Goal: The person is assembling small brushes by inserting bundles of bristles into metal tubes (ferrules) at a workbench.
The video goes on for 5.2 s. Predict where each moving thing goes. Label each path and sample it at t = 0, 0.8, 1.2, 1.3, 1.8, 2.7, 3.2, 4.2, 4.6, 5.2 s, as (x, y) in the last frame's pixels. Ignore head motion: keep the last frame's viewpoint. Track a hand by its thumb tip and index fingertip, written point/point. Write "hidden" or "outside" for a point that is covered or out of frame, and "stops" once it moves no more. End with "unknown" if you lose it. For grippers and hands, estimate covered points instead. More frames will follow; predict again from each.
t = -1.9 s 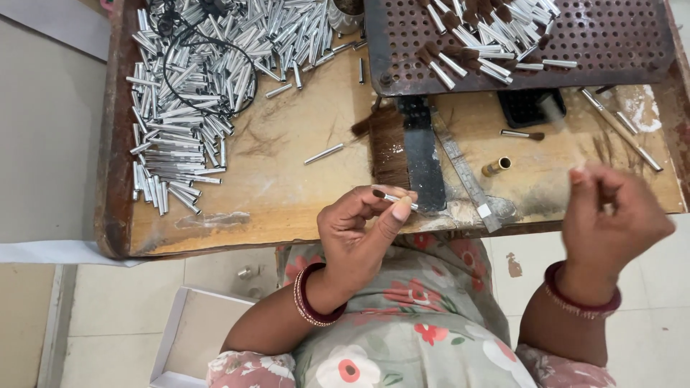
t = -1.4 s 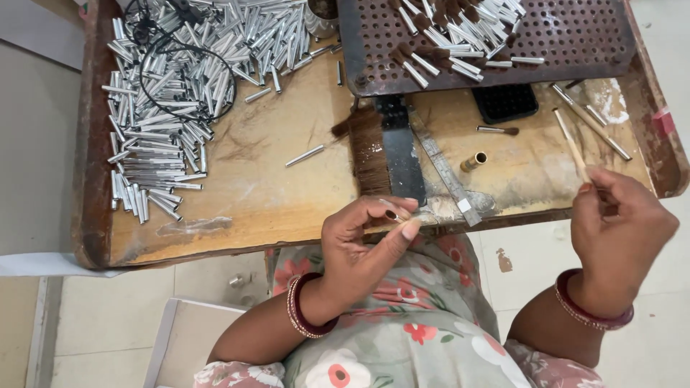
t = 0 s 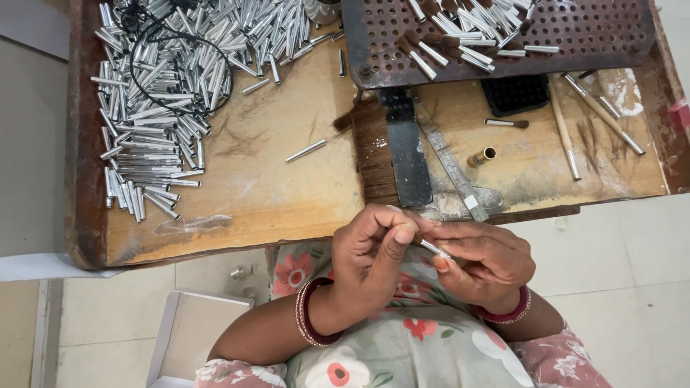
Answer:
silver metal ferrule: (434, 249) (475, 243) (486, 234) (487, 233) (468, 247) hidden hidden hidden hidden hidden
small bundle of brown bristles: hidden hidden hidden hidden hidden hidden hidden (425, 204) (424, 227) (418, 218)
left hand: (407, 231)/(412, 230) (463, 268)/(458, 235) (452, 278)/(439, 255) (453, 275)/(439, 257) (470, 256)/(466, 252) (391, 215)/(381, 156) (346, 229)/(317, 169) (379, 224)/(379, 211) (419, 232)/(412, 238) (404, 226)/(401, 240)
right hand: (437, 256)/(445, 242) (472, 253)/(486, 244) (497, 240)/(496, 233) (498, 240)/(495, 232) (466, 264)/(475, 262) (475, 150)/(489, 140) (409, 232)/(413, 222) (425, 209)/(431, 204) (431, 232)/(444, 234) (466, 222)/(473, 191)

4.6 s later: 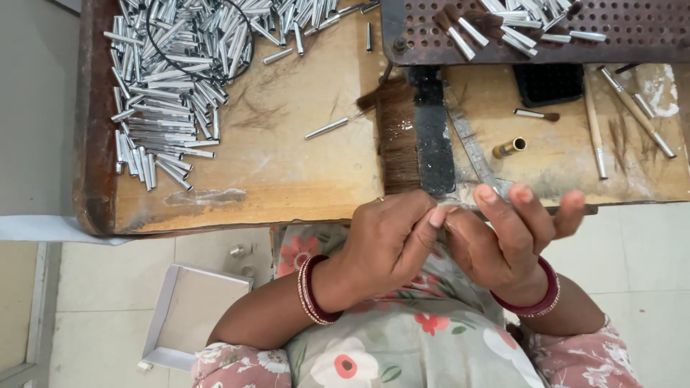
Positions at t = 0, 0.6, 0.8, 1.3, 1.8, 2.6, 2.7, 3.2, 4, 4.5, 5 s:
steel ruler: (473, 151) (473, 151) (473, 151) (473, 151) (473, 151) (473, 162) (471, 164) (479, 169) stops
small bundle of brown bristles: (445, 209) (441, 200) (465, 207) (532, 145) (518, 152) (507, 151) (515, 151) (508, 140) (500, 148) (510, 150) (521, 152)
left hand: (443, 213)/(433, 220) (426, 206)/(421, 221) (465, 220)/(455, 231) (507, 167)/(499, 83) (496, 162)/(535, 97) (480, 238)/(484, 219) (476, 240)/(482, 221) (476, 251)/(443, 246) (379, 170)/(365, 158) (384, 171)/(370, 160) (447, 175)/(437, 149)
right hand: (451, 215)/(463, 218) (487, 207)/(498, 176) (462, 243)/(477, 202) (551, 145)/(548, 144) (520, 154)/(525, 143) (496, 158)/(516, 142) (494, 158)/(512, 143) (488, 153)/(511, 142) (482, 153)/(503, 143) (495, 145)/(516, 129) (533, 146)/(528, 146)

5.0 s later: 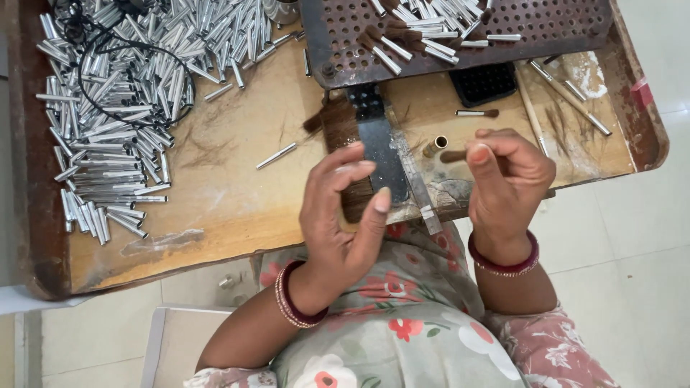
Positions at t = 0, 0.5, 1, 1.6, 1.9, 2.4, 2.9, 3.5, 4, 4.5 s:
small bundle of brown bristles: (456, 156) (441, 194) (433, 207) (475, 191) (456, 199) (446, 214) hidden hidden hidden hidden
silver metal ferrule: hidden hidden hidden hidden (333, 133) (427, 221) (422, 228) (408, 228) (413, 231) (406, 225)
left hand: (380, 191)/(365, 167) (434, 202)/(434, 215) (426, 212)/(428, 222) (218, 79)/(220, 68) (317, 146)/(330, 110) (417, 233)/(417, 219) (410, 228)/(405, 216) (397, 230)/(394, 222) (405, 236)/(400, 224) (401, 232)/(403, 215)
right hand: (464, 150)/(463, 150) (468, 213)/(460, 203) (434, 209)/(444, 207) (489, 192)/(494, 184) (470, 200)/(469, 193) (464, 209)/(461, 200) (452, 228)/(448, 219) (436, 301)/(442, 200) (449, 309)/(441, 208) (424, 242)/(427, 220)

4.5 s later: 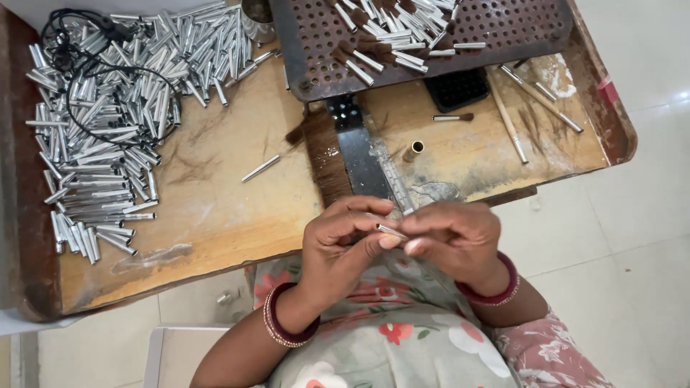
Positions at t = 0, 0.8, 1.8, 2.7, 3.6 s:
wooden stick with metal tip: (508, 116) (410, 226) (495, 128) stops
small bundle of brown bristles: hidden hidden (373, 221) hidden (394, 232)
silver metal ferrule: (392, 232) (334, 191) (384, 226) (393, 248) (404, 241)
left hand: (387, 239)/(388, 223) (330, 198)/(333, 185) (390, 234)/(382, 227) (365, 232)/(370, 234) (403, 253)/(396, 250)
right hand: (410, 248)/(412, 226) (436, 231)/(441, 222) (421, 220)/(427, 188) (398, 260)/(402, 242) (409, 274)/(421, 251)

